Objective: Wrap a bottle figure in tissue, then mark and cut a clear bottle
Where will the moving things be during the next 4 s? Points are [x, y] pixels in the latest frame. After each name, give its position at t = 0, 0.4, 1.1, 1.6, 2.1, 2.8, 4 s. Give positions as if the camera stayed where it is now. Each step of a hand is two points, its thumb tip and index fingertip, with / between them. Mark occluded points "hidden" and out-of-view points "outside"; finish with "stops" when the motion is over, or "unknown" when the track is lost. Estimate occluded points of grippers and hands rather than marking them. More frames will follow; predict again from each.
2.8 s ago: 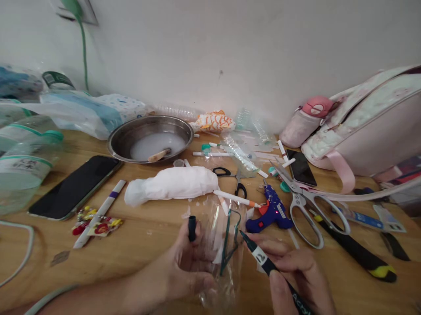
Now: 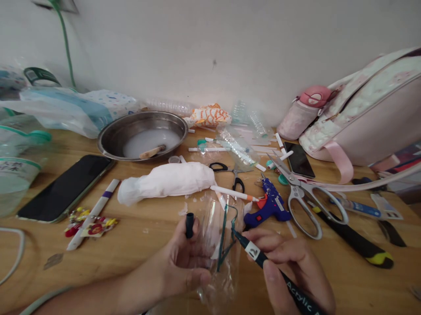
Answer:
clear cut plastic bottle: [219, 247] [218, 247] [218, 246] [217, 245] [217, 238] [217, 230] [216, 234]
dark green acrylic marker: [272, 271] [272, 272] [273, 276] [264, 287] [293, 256] [253, 264] [275, 277]
dark green marker cap: [189, 225] [189, 225] [189, 224] [189, 224] [185, 218] [181, 219] [183, 224]
left hand: [205, 281]/[198, 238] [205, 277]/[201, 232] [201, 274]/[199, 234] [206, 271]/[201, 234] [205, 260]/[201, 227] [204, 263]/[197, 228] [204, 281]/[193, 232]
right hand: [262, 258]/[268, 265] [265, 260]/[269, 270] [270, 258]/[272, 276] [259, 272]/[263, 289] [288, 252]/[282, 234] [217, 267]/[240, 236] [267, 270]/[270, 267]

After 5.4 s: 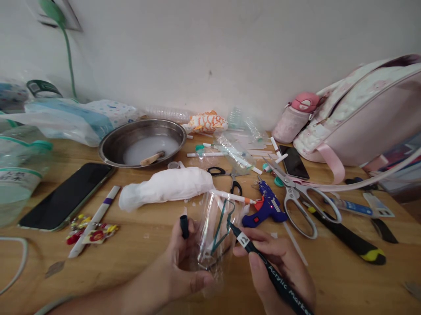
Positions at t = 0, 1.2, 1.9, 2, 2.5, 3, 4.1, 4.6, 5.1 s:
dark green acrylic marker: [266, 267] [260, 275] [257, 276] [246, 281] [246, 281] [281, 258] [262, 257] [256, 257] [271, 251]
left hand: [204, 281]/[194, 234] [209, 271]/[195, 232] [204, 277]/[194, 231] stops
right hand: [248, 251]/[252, 250] [244, 260]/[241, 264] [244, 263]/[239, 267] [240, 269]/[236, 273] [241, 269]/[235, 276] [264, 235]/[264, 235] [228, 268]/[253, 236] [224, 263]/[249, 235] [249, 238]/[263, 230]

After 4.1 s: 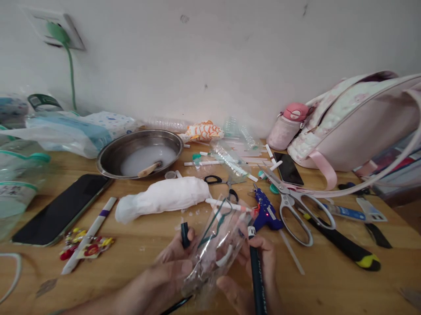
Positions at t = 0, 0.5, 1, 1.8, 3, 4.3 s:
clear cut plastic bottle: [216, 248] [213, 244] [208, 240] [209, 239] [206, 239] [209, 240]
dark green acrylic marker: [256, 267] [250, 267] [265, 260] [256, 260] [248, 258] [246, 280]
dark green marker cap: [185, 234] [187, 238] [181, 232] [171, 232] [176, 230] [182, 231]
left hand: [190, 264]/[198, 238] [203, 280]/[217, 231] [196, 267]/[200, 237] [194, 252]/[184, 236] [195, 251]/[196, 232] [194, 270]/[193, 236]
right hand: [222, 279]/[247, 245] [218, 274]/[243, 244] [243, 247]/[257, 238] [231, 243]/[246, 235] [220, 267]/[240, 238] [246, 310]/[233, 279]

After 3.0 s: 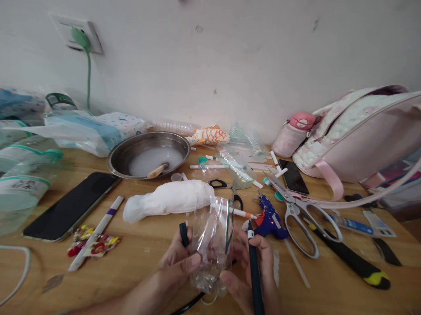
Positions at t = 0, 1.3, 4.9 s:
dark green acrylic marker: [255, 267] [254, 290] [276, 275]
left hand: [202, 256]/[203, 237] [199, 276]/[198, 241] [193, 243]/[208, 231]
right hand: [227, 274]/[246, 245] outside/[241, 288] [262, 265]/[252, 258]

